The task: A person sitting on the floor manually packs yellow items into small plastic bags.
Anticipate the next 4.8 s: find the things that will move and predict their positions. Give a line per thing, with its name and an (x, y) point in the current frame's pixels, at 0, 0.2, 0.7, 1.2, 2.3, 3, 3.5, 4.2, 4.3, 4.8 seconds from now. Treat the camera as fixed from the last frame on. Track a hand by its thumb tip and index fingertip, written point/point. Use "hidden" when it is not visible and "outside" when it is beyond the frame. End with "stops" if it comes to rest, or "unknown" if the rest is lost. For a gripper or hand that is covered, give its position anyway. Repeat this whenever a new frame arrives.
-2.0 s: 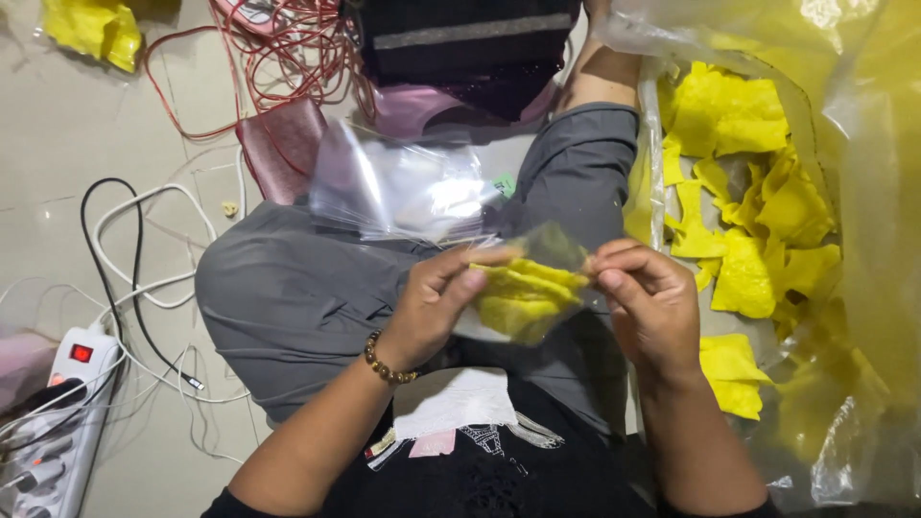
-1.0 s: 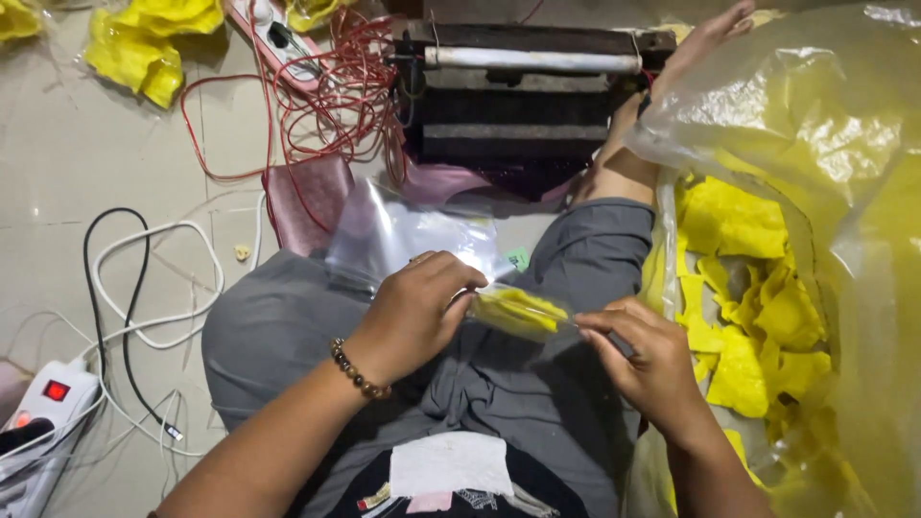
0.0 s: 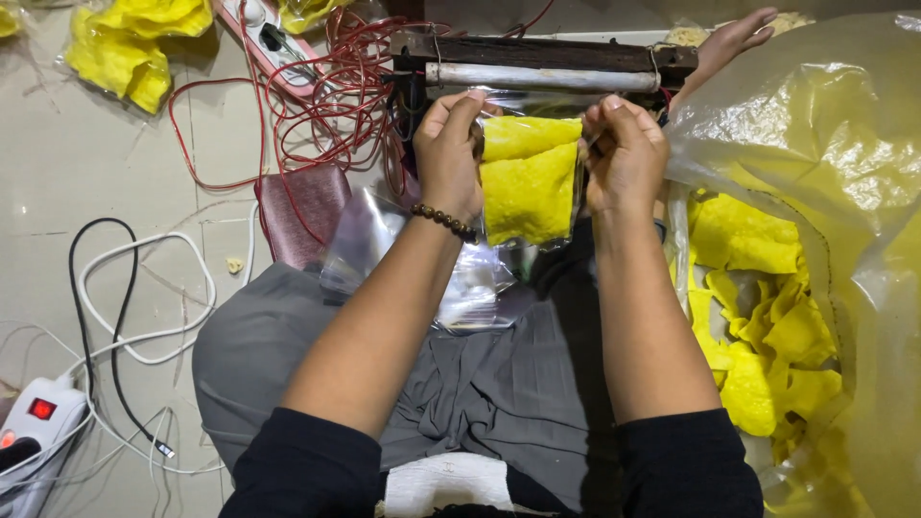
clear bag filled with yellow crackers: (530, 176) (530, 176) (506, 331) (439, 454) hidden hidden hidden hidden hidden hidden
small clear plastic bag: hidden hidden hidden hidden hidden hidden hidden (492, 419) (491, 444) outside
flat yellow cracker: (748, 388) (748, 388) (748, 388) (748, 388) (748, 388) (748, 388) (748, 376) (779, 380) (722, 384) (587, 490)
left hand: (480, 93)/(479, 99) (480, 91)/(482, 96) (509, 308)/(510, 306) (282, 478)/(293, 462) (274, 412)/(231, 376) (451, 286)/(441, 253) (539, 433)/(541, 370) (497, 417)/(494, 385) (483, 420)/(491, 407) (443, 484)/(444, 497)
right hand: (611, 100)/(610, 102) (612, 102)/(613, 101) (513, 310)/(498, 286) (540, 481)/(541, 374) (400, 225)/(385, 82) (773, 438)/(792, 428) (734, 389)/(786, 378) (790, 454)/(806, 422) (740, 455)/(748, 428) outside

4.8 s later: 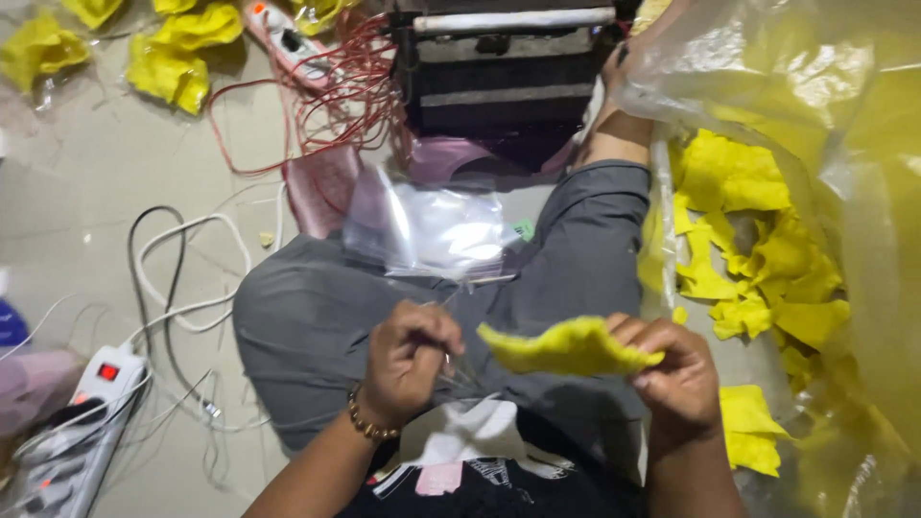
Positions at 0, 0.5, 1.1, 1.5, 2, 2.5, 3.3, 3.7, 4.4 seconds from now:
small clear plastic bag: (463, 367) (525, 330) (558, 294) (571, 308) (556, 335) (583, 373) (526, 374) (537, 370) (539, 389)
flat yellow cracker: (568, 348) (549, 339) (542, 288) (559, 313) (548, 342) (577, 386) (509, 394) (519, 398) (524, 417)
flat yellow cracker: hidden hidden hidden hidden (712, 268) (712, 315) (576, 331) (572, 307) (575, 342)
left hand: (440, 336)/(441, 341) (494, 338)/(521, 318) (568, 333)/(572, 295) (540, 334)/(570, 288) (549, 338)/(546, 297) (594, 370)/(609, 337) (568, 368)/(564, 306) (570, 370)/(560, 290) (560, 372)/(558, 312)
right hand: (644, 383)/(640, 362) (606, 386)/(584, 357) (577, 341)/(578, 340) (734, 287)/(718, 288) (740, 288)/(735, 263) (754, 300)/(748, 280) (605, 336)/(598, 297) (600, 297)/(590, 258) (581, 325)/(559, 292)

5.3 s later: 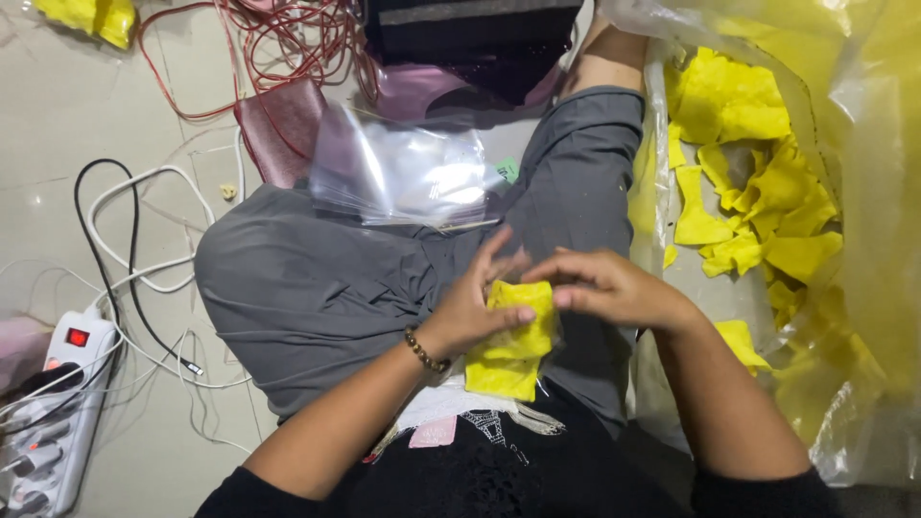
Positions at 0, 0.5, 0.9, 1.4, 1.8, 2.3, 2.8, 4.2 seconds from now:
small clear plastic bag: (511, 338) (524, 343) (545, 344) (522, 292) (482, 302) (477, 247) (496, 170) (476, 41)
flat yellow cracker: (502, 374) (516, 380) (539, 377) (511, 325) (470, 338) (473, 266) (492, 189) (473, 87)
flat yellow cracker: (520, 317) (531, 333) (550, 334) (525, 288) (483, 300) (478, 242) (500, 163) (477, 36)
left hand: (534, 324)/(505, 229) (536, 312)/(542, 252) (559, 314)/(558, 262) (523, 277)/(521, 208) (432, 225)/(469, 209) (412, 212)/(404, 200) (445, 144)/(449, 124) outside
right hand: (543, 299)/(522, 283) (533, 295)/(537, 299) (543, 287)/(547, 279) (598, 233)/(571, 232) (586, 239)/(564, 240) (579, 237)/(590, 234) (575, 175)/(570, 167) outside

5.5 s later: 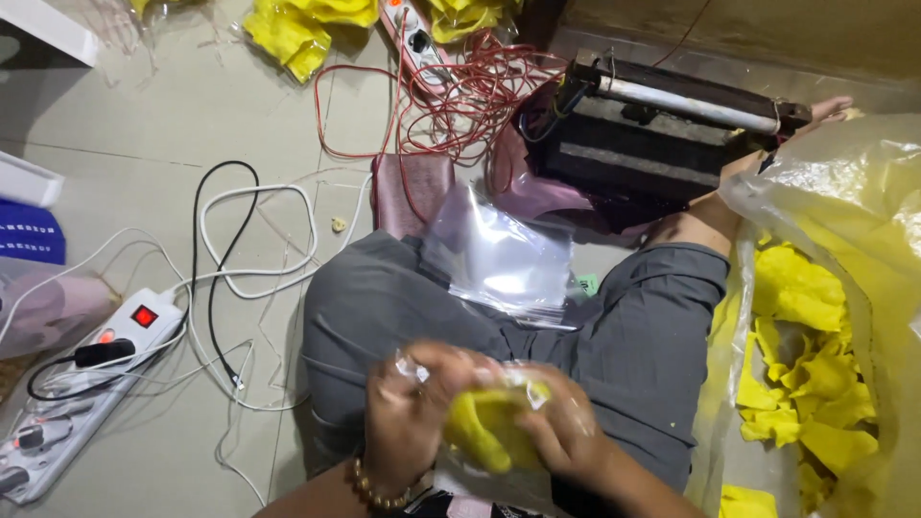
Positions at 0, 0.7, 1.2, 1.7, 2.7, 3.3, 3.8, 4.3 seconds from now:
small clear plastic bag: hidden hidden (527, 270) (548, 273) (616, 402) (554, 362) (589, 379) (607, 352)
flat yellow cracker: hidden hidden hidden hidden (645, 376) (562, 389) (603, 376) (611, 345)
small stack of yellow crackers: (748, 502) (748, 502) (743, 487) (751, 394) (782, 404) stops
left hand: (461, 368)/(472, 373) (572, 286)/(566, 259) (524, 266)/(533, 246) (533, 273)/(521, 226) (603, 370)/(626, 372) (560, 350)/(574, 311) (580, 369)/(602, 344) (610, 360)/(635, 317)
right hand: (528, 412)/(517, 374) (676, 317)/(680, 295) (752, 492)/(786, 511) (742, 403)/(789, 390) (633, 393)/(646, 373) (617, 400)/(607, 373) (606, 412)/(602, 398) (641, 373)/(636, 346)

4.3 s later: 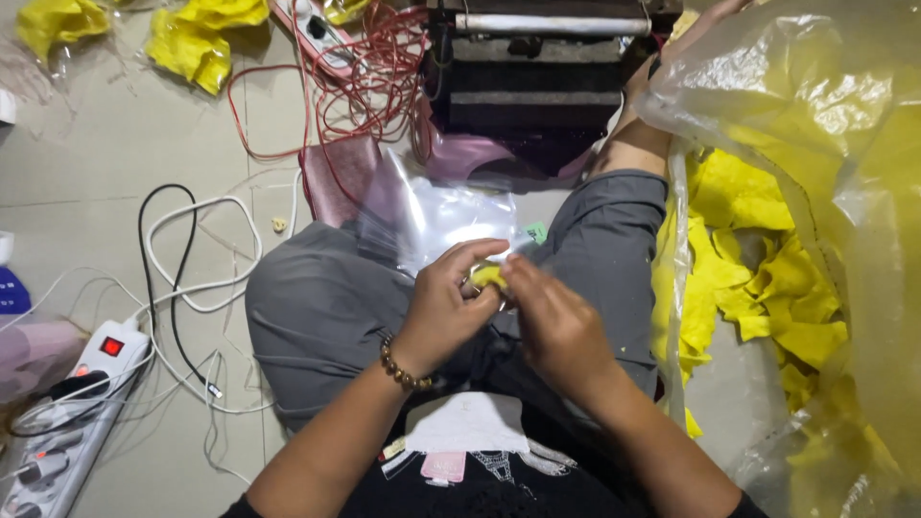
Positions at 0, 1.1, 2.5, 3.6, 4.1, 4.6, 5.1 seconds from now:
small clear plastic bag: (486, 285) (567, 392) (588, 355) (565, 363) (570, 392) (565, 399) (563, 364)
flat yellow cracker: (489, 278) (547, 401) (580, 363) (559, 377) (552, 412) (536, 438) (534, 416)
long flat yellow cracker: hidden (689, 307) (739, 312) (649, 319) (600, 357) (576, 384) (572, 359)
left hand: (497, 293)/(509, 247) (539, 370)/(547, 367) (587, 337)/(583, 327) (581, 343)/(575, 314) (590, 350)/(586, 334) (578, 397)/(574, 348) (579, 354)/(574, 334)
right hand: (522, 299)/(503, 272) (697, 315)/(729, 308) (806, 321)/(818, 301) (718, 314)/(722, 290) (652, 335)/(653, 312) (618, 341)/(596, 331) (611, 341)/(609, 332)

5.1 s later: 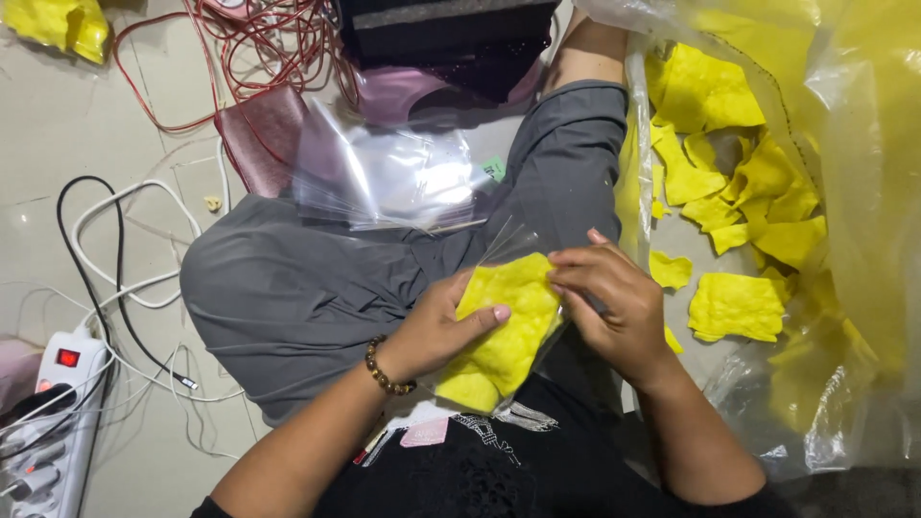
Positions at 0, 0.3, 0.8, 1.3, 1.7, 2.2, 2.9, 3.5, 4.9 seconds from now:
small clear plastic bag: (501, 324) (488, 352) (506, 304) (486, 286) (496, 271) (491, 152) (453, 24) (454, 37) (308, 496)
flat yellow cracker: (473, 383) (460, 405) (499, 315) (480, 284) (492, 273) (487, 164) (465, 94) (458, 107) hidden
long flat yellow cracker: (509, 317) (496, 349) (510, 297) (491, 273) (501, 262) (493, 145) (451, 15) (452, 29) (307, 508)
left hand: (514, 312)/(513, 288) (498, 331)/(521, 305) (458, 286)/(482, 269) (439, 250)/(433, 239) (446, 248)/(453, 226) (423, 121)/(424, 126) outside outside outside
right hand: (550, 291)/(546, 282) (545, 314)/(542, 313) (583, 274)/(564, 274) (581, 270)/(601, 276) (582, 278)/(597, 269) (587, 113)/(589, 110) outside outside (387, 461)/(370, 426)

